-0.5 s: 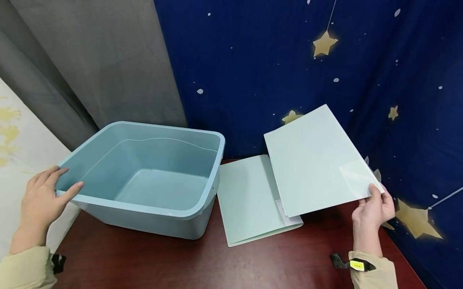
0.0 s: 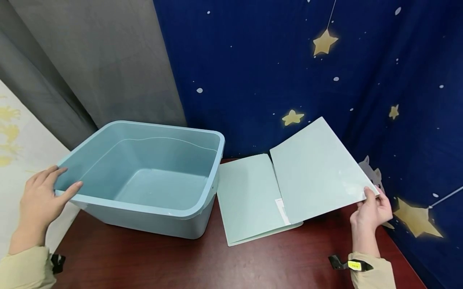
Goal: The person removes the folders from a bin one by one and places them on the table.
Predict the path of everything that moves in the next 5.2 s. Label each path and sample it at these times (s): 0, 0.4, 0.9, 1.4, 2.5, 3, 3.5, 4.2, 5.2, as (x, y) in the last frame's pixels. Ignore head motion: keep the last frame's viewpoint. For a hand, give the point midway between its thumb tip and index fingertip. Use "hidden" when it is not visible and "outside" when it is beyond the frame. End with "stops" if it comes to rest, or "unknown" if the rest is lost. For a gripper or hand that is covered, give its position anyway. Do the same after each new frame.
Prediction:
pale green folder: (320, 171) (322, 174) (326, 178) (328, 180) (323, 183) (323, 185) (321, 188) (320, 188) (318, 191)
right hand: (367, 186) (368, 188) (375, 189) (379, 192) (371, 196) (370, 198) (368, 202) (368, 203) (355, 194)

